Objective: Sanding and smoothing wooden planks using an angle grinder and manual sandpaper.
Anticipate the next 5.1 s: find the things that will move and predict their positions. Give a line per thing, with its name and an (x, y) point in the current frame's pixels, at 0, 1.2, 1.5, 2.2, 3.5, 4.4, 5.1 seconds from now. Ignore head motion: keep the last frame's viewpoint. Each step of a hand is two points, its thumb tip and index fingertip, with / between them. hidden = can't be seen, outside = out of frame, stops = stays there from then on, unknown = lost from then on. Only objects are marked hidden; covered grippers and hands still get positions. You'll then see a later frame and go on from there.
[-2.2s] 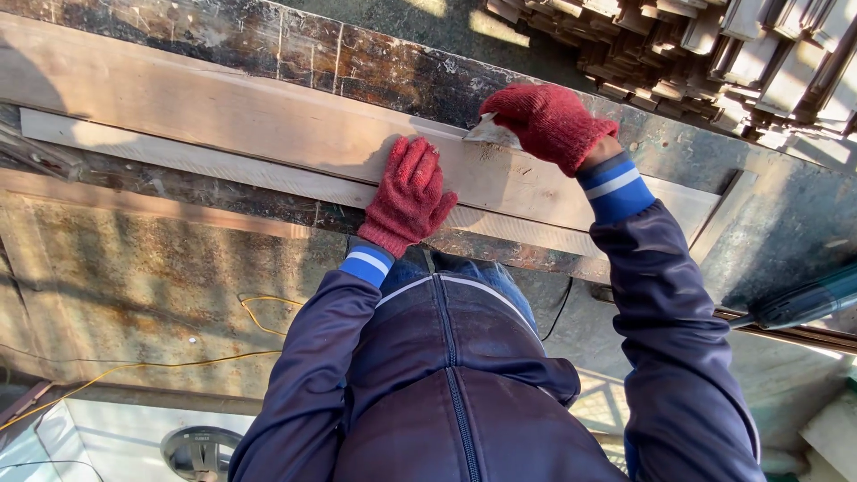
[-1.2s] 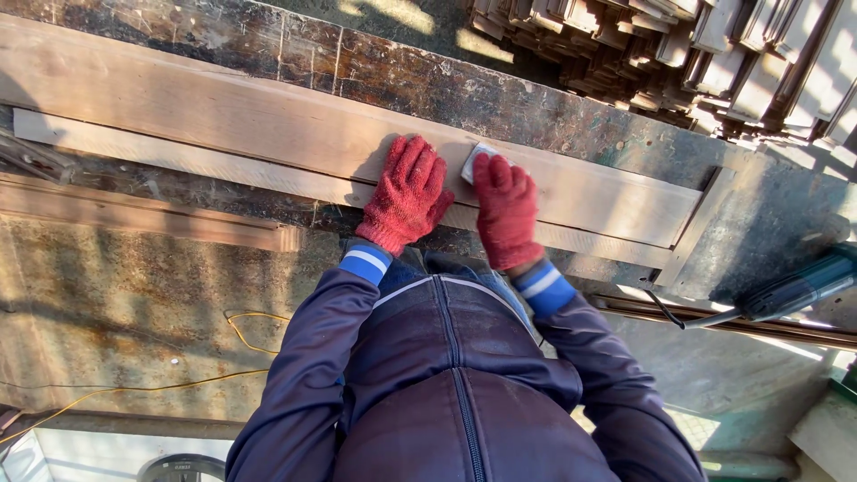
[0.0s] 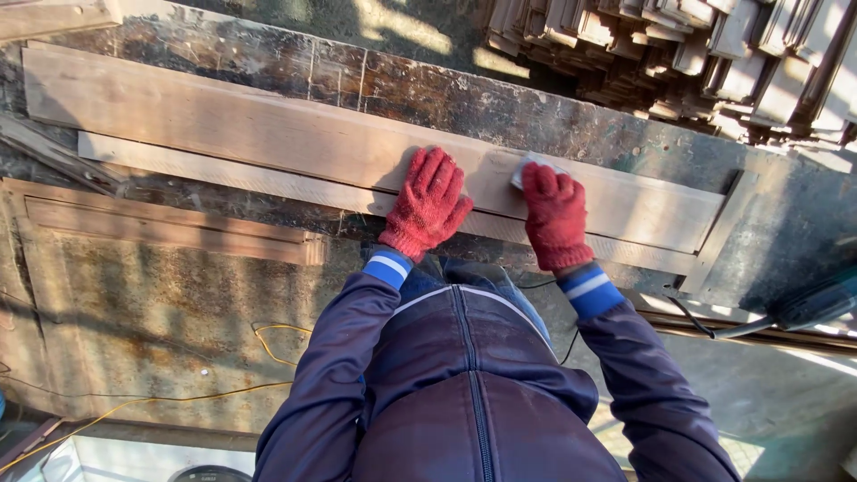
flat metal putty scraper: (528, 171) (571, 136) (528, 116) (520, 161) outside outside outside
left hand: (469, 204)/(459, 170) (463, 204)/(452, 170) (450, 197)/(451, 175) (448, 199)/(448, 177) (151, 266)/(130, 255) (30, 229)/(3, 230) (36, 171)/outside
right hand: (531, 198)/(524, 164) (565, 162)/(571, 132) (515, 145)/(516, 120) (498, 180)/(513, 154) (140, 200)/(92, 165) (53, 150)/(53, 132) (38, 152)/(25, 120)

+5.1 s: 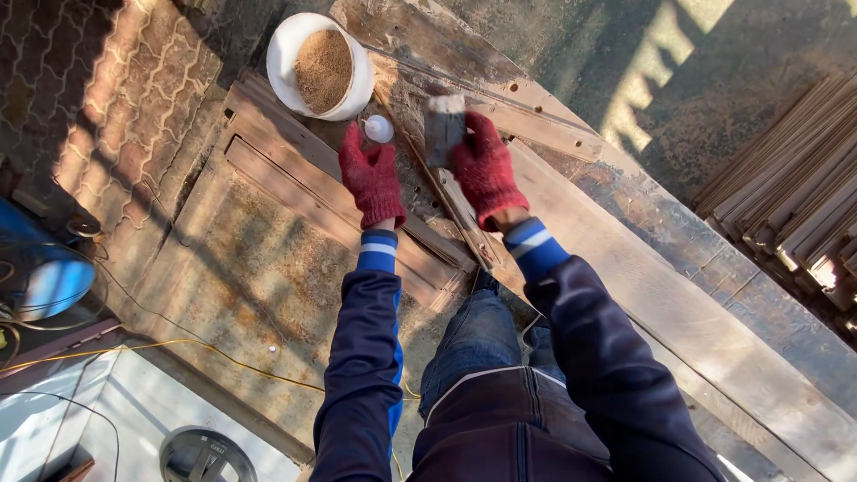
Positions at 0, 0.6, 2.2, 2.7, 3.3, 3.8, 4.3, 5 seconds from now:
flat metal putty scraper: (445, 129) (244, 83) stops
teal angle grinder: hidden hidden outside outside outside outside (668, 427) (639, 391)
left hand: (392, 145)/(356, 124) (526, 230)/(514, 186) (550, 276)/(559, 242) (575, 275)/(581, 244) (320, 86)/(314, 68) (435, 115)/(399, 71) outside/(712, 457) (622, 383)/(637, 381)
right hand: (457, 147)/(461, 119) (555, 223)/(558, 216) outside outside unknown

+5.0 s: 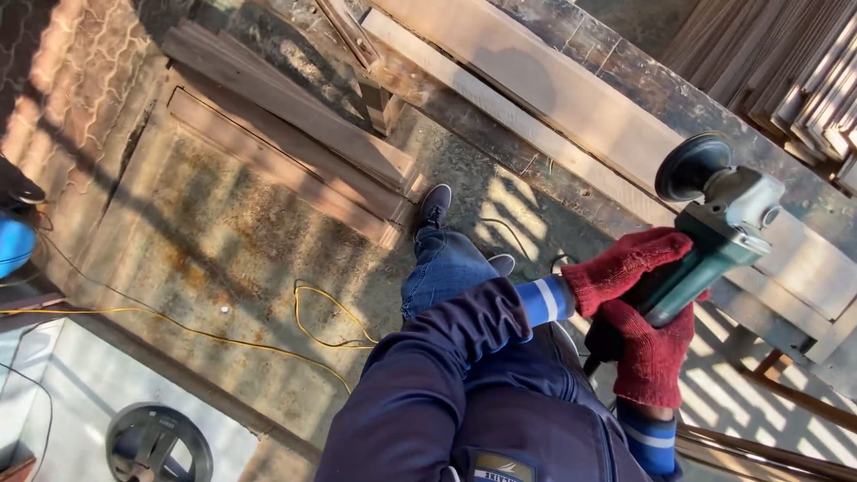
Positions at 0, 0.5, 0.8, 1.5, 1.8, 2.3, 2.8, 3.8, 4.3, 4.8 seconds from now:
teal angle grinder: (699, 252) (673, 221) (595, 185) (603, 188) (596, 183) (510, 149) (432, 98) (559, 144) (441, 74) (382, 43)
left hand: (679, 245)/(695, 244) (665, 241)/(680, 220) (613, 235)/(612, 204) (621, 239)/(609, 207) (614, 234)/(605, 203) (537, 194)/(528, 165) (458, 138)/(455, 123) (570, 187)/(568, 166) (464, 117)/(465, 106) (404, 83)/(407, 73)
right hand: (612, 303)/(642, 277) (593, 284)/(641, 251) (550, 270)/(574, 246) (554, 257)/(574, 242) (549, 255)/(570, 238) (484, 231)/(508, 207) (420, 188)/(452, 146) (514, 217)/(539, 198) (420, 166)/(454, 122) (374, 143)/(413, 89)

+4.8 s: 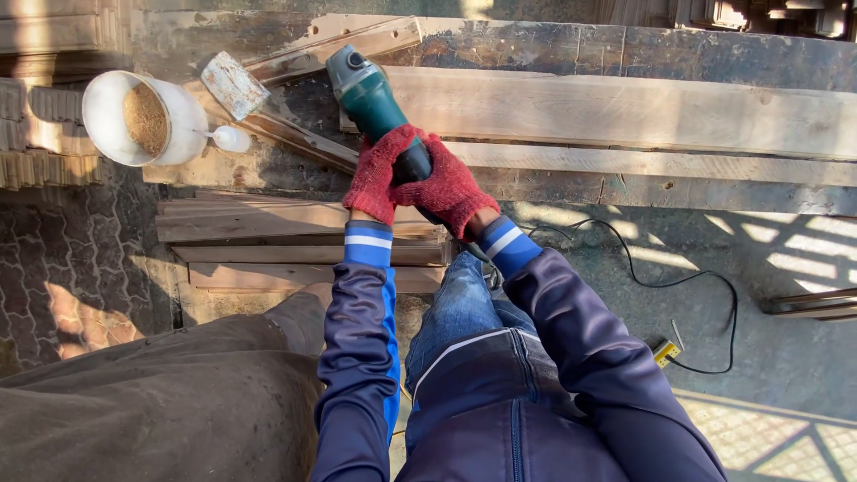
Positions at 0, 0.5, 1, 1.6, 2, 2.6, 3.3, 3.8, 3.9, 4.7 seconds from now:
teal angle grinder: (374, 107) (498, 126) (534, 143) (403, 132) (353, 130) (637, 146) (514, 139) (397, 118) (372, 115) (588, 145)
left hand: (405, 136)/(403, 125) (531, 160)/(521, 145) (566, 179)/(553, 158) (438, 162)/(431, 147) (394, 159)/(394, 150) (658, 188)/(636, 169) (550, 174)/(534, 159) (433, 148)/(427, 135) (404, 143)/(400, 130) (613, 184)/(598, 162)
right hand: (392, 197)/(412, 137) (493, 216)/(510, 182) (520, 225)/(535, 204) (418, 221)/(434, 175) (383, 221)/(408, 149) (597, 223)/(612, 206) (504, 224)/(521, 200) (415, 207)/(433, 158) (392, 201)/(412, 145) (556, 228)/(572, 208)

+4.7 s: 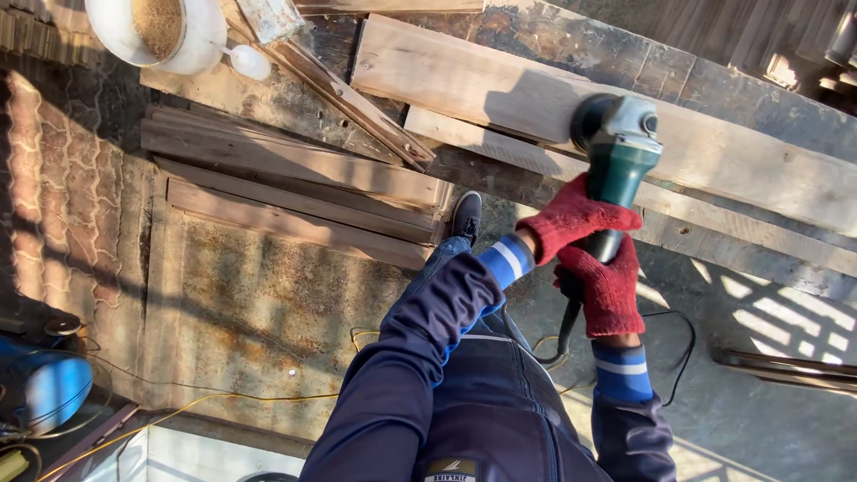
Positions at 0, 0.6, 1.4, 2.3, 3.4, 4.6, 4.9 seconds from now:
teal angle grinder: (617, 169) (503, 136) (550, 144) (450, 118) (594, 170) (635, 230) (737, 314)
left hand: (632, 218)/(620, 187) (534, 186)/(523, 156) (576, 197)/(566, 174) (486, 162)/(481, 145) (617, 220)/(601, 190) (643, 276)/(640, 243) (716, 372)/(703, 307)
right hand: (562, 249)/(582, 230) (482, 228)/(506, 199) (518, 237)/(546, 203) (446, 217)/(473, 163) (555, 254)/(575, 231) (574, 300)/(591, 281) (652, 368)/(672, 343)

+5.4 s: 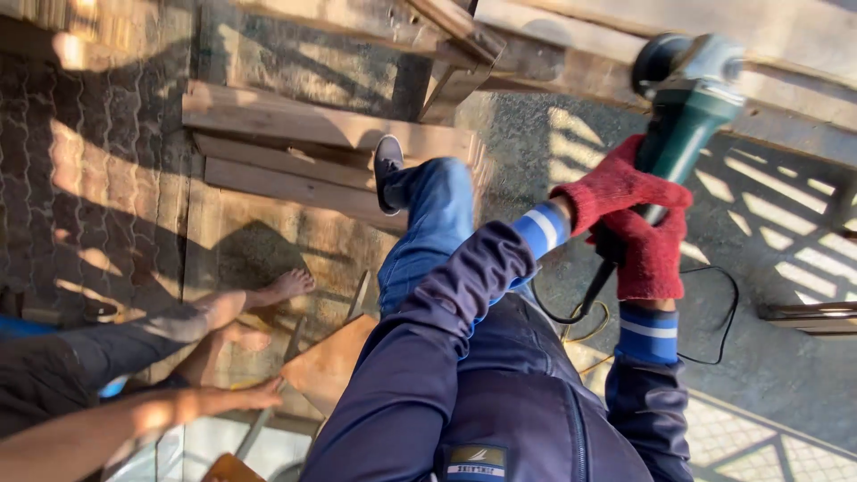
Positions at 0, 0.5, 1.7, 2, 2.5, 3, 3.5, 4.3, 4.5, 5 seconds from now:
teal angle grinder: (680, 129) (484, 73) (350, 1) outside outside outside outside (494, 47) (468, 48) (376, 47)
left hand: (682, 199)/(667, 153) (503, 135)/(504, 111) (385, 61)/(389, 48) (432, 59)/(432, 42) (371, 38)/(378, 28) (499, 59)/(501, 47) (438, 61)/(440, 50) (507, 103)/(505, 92) (486, 106)/(488, 96) (405, 103)/(408, 89)
right hand: (613, 206)/(630, 186) (453, 155)/(473, 137) (345, 94)/(373, 67) (385, 90)/(408, 65) (332, 77)/(361, 45) (442, 83)/(469, 61) (390, 89)/(413, 67) (451, 121)/(477, 102) (433, 125)/(461, 103) (369, 135)/(393, 107)

